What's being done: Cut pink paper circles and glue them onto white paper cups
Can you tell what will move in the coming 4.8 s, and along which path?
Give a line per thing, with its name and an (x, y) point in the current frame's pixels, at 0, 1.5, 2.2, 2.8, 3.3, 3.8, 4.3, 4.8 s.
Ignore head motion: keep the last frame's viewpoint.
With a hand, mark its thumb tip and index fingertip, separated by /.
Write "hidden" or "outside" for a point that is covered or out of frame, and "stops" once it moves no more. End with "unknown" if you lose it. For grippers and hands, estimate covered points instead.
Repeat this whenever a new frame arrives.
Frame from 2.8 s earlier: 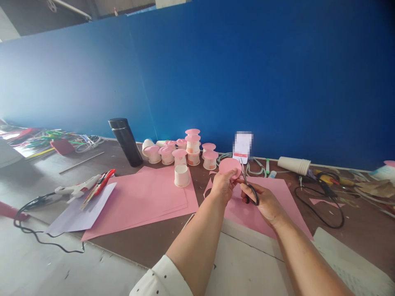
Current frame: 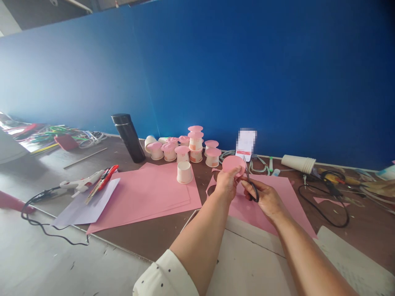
right hand: (242, 181)/(239, 180) (246, 180)/(245, 190) (245, 180)/(248, 194) (247, 179)/(241, 179) (246, 182)/(240, 183) (244, 181)/(244, 191) (243, 181)/(240, 184) (242, 182)/(238, 182)

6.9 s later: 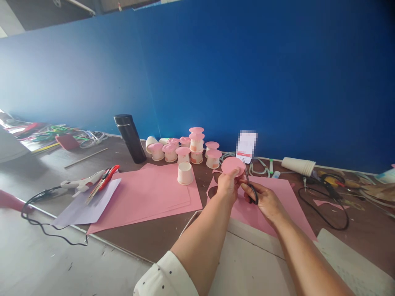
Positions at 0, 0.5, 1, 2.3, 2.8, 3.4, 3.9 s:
pink paper circle: (233, 167) (233, 167) (233, 167) (234, 165) (232, 163) (238, 161) (255, 173)
black-handled scissors: (249, 183) (249, 184) (249, 183) (255, 183) (255, 181) (258, 180) (277, 176)
left hand: (239, 168)/(238, 169) (239, 168)/(239, 169) (239, 168)/(238, 169) (237, 168)/(232, 166) (237, 165)/(232, 164) (243, 165)/(236, 167) (259, 179)/(254, 180)
right hand: (242, 183)/(239, 182) (242, 183)/(239, 182) (242, 183)/(238, 182) (249, 181)/(243, 181) (249, 181)/(244, 179) (252, 178)/(247, 175) (266, 174)/(268, 166)

